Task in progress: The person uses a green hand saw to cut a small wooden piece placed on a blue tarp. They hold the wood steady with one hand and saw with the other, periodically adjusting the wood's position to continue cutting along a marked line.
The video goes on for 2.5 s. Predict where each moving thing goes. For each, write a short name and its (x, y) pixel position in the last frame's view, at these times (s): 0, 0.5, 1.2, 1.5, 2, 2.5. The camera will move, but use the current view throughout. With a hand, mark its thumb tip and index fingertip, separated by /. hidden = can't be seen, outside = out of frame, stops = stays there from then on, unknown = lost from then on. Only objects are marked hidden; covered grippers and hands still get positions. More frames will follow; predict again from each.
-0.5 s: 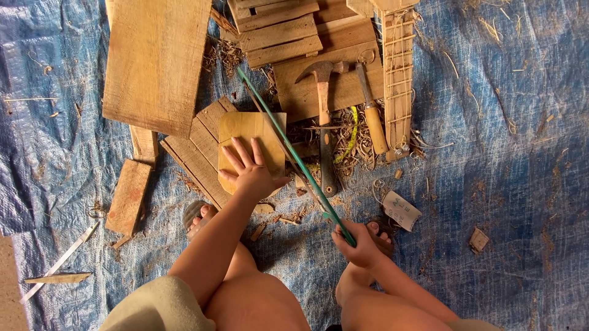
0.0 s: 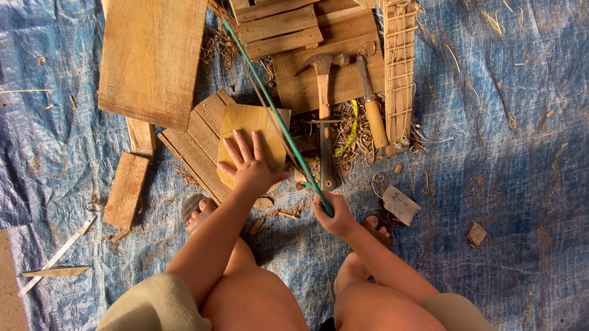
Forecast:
green hand saw: (279, 119) (300, 155) (278, 113) (293, 137) (298, 154) (284, 138)
right hand: (312, 202)/(318, 213) (332, 235)/(342, 243) (310, 197)/(317, 208) (323, 217)/(333, 229) (332, 229)/(342, 237) (317, 211)/(327, 219)

